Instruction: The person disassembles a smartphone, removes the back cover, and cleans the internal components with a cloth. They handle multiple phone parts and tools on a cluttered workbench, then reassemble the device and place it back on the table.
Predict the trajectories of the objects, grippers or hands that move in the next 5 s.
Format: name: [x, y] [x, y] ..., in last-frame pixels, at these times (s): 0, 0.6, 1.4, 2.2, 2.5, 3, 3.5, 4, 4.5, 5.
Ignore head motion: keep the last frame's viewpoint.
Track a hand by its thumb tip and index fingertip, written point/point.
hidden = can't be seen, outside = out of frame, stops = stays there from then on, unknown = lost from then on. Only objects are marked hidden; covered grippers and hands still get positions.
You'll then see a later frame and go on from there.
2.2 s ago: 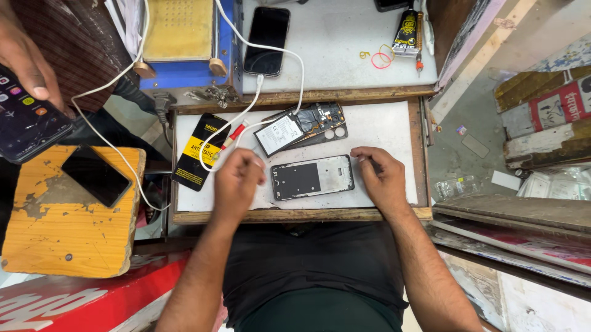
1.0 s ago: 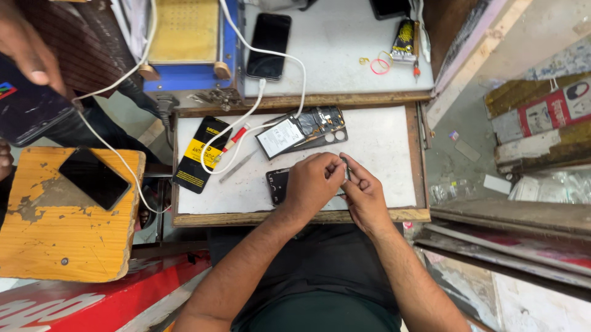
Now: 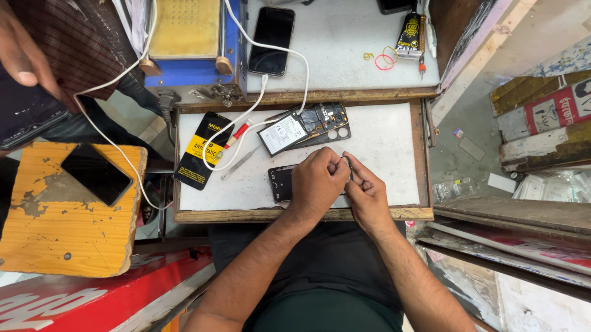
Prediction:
left hand: [343, 160]/[335, 165] [290, 164]/[283, 171] [285, 183]/[285, 178] [301, 185]/[297, 182] [335, 181]/[330, 180] [341, 183]/[335, 184] [296, 172]/[291, 175] [316, 168]/[313, 174] [306, 162]/[306, 166] [329, 169]/[327, 174]
right hand: [345, 181]/[345, 155] [349, 180]/[350, 153] [350, 173]/[355, 161] [345, 179]/[340, 157] [347, 187]/[342, 151] [346, 191]/[340, 155] [349, 195]/[343, 158] [351, 191]/[348, 152] stops

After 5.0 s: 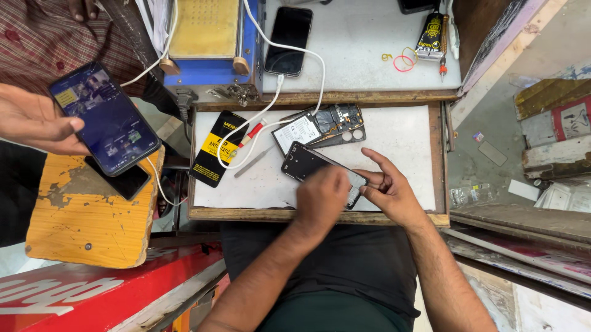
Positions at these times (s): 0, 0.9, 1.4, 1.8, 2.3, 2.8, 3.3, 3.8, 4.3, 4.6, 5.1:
black and silver phone frame: [324, 174] [318, 168] [317, 165] [327, 157] [331, 168] [334, 170] [341, 155] [334, 154] [336, 155] [331, 161] [327, 165]
left hand: [342, 171]/[340, 176] [360, 178]/[355, 181] [365, 181]/[361, 181] [324, 177]/[324, 178] [326, 174]/[325, 175] [329, 178]/[328, 178] [274, 173]/[274, 167] [284, 179]/[283, 178] [278, 172]/[280, 175] [277, 171]/[284, 161] [339, 137]/[339, 130]
right hand: [363, 190]/[363, 150] [360, 187]/[363, 149] [362, 185]/[367, 148] [367, 177]/[371, 144] [356, 177]/[352, 163] [347, 165]/[343, 134] [356, 142]/[359, 126] [351, 145]/[353, 124] [353, 145]/[355, 127] [349, 147]/[347, 125] [339, 159]/[335, 131]

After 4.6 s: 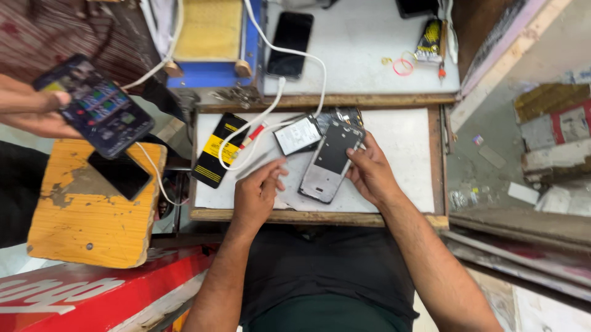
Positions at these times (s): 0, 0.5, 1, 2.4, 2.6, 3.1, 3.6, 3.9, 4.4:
left hand: [278, 172]/[284, 163] [339, 140]/[339, 133] [341, 140]/[338, 139] [350, 147]/[348, 141] [347, 142]/[345, 138] [346, 143]/[345, 136] [353, 143]/[352, 138] [344, 152]/[346, 146] [324, 178]/[321, 171]
right hand: [349, 149]/[347, 127] [339, 161]/[335, 134] [331, 164]/[338, 129] [334, 164]/[338, 132] [333, 161]/[335, 135] [336, 165]/[339, 132] [336, 162]/[336, 138] [337, 161]/[336, 132] [349, 153]/[343, 135]

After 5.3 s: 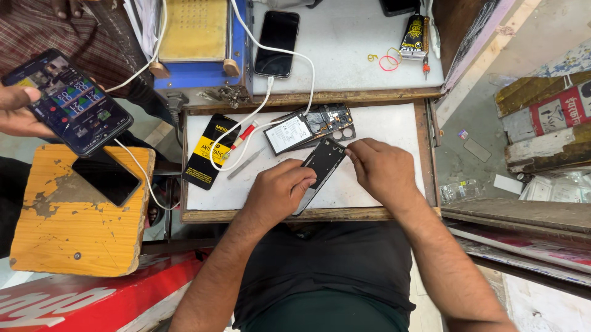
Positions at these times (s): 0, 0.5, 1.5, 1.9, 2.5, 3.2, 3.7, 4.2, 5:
black and silver phone frame: [316, 175] [311, 178] [291, 181] [291, 181] [296, 178] [304, 170] stops
left hand: [314, 181]/[312, 173] [312, 180]/[311, 171] [325, 164]/[322, 159] [323, 159]/[318, 164] [254, 173]/[249, 178] [280, 156]/[277, 160] [327, 153]/[324, 157] [266, 154]/[263, 161] [306, 152]/[303, 154]
right hand: [348, 152]/[352, 151] [338, 160]/[332, 151] [321, 175]/[317, 156] [322, 176]/[317, 158] [324, 177]/[319, 155] [329, 170]/[324, 149] [331, 169]/[328, 147] stops

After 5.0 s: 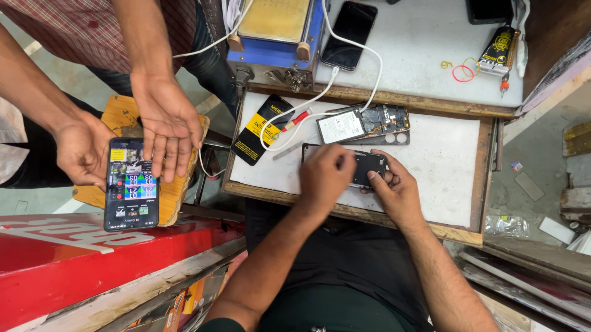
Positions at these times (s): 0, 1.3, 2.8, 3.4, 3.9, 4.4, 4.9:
black and silver phone frame: [344, 167] [343, 182] [392, 174] [391, 174] [390, 172] [400, 171] [402, 168]
pink floral cloth: hidden hidden hidden [296, 188] [329, 195] [395, 195] [400, 186]
left hand: [349, 152]/[346, 153] [330, 170]/[315, 167] outside [275, 237]/[246, 242] [328, 208]/[339, 189] [397, 206]/[402, 198] [407, 196]/[414, 183]
right hand: [371, 175]/[372, 152] [371, 181]/[367, 159] [451, 143]/[414, 120] [451, 143]/[408, 124] [446, 138]/[402, 122] [454, 140]/[415, 124] [455, 138]/[419, 124]

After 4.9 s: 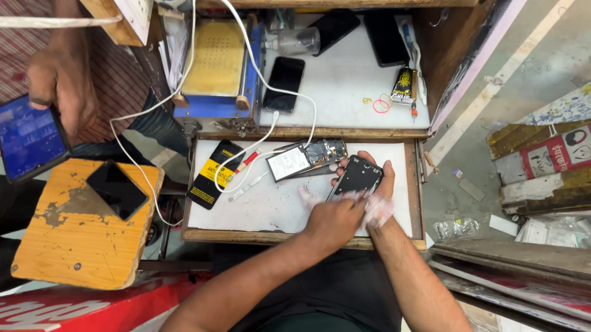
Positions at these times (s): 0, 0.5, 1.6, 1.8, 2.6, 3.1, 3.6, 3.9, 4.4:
black and silver phone frame: [353, 189] [350, 195] [362, 187] [354, 189] [358, 196] [321, 194] [336, 173] [330, 176] [324, 178]
pink floral cloth: [356, 206] [347, 191] [313, 212] [296, 211] [356, 71] stops
left hand: [361, 213]/[365, 201] [331, 199]/[332, 179] [313, 224]/[303, 205] [298, 227]/[291, 199] [322, 196]/[306, 165] [309, 174]/[310, 150] [232, 133]/[227, 124] [243, 115]/[241, 109] [240, 115]/[237, 110]
right hand: [390, 157]/[359, 149] [385, 160]/[354, 153] [405, 162]/[379, 150] [396, 162]/[369, 152] [411, 189]/[394, 173] [322, 189]/[316, 159] [344, 157]/[340, 143] [336, 160]/[331, 145] [328, 161]/[322, 153]

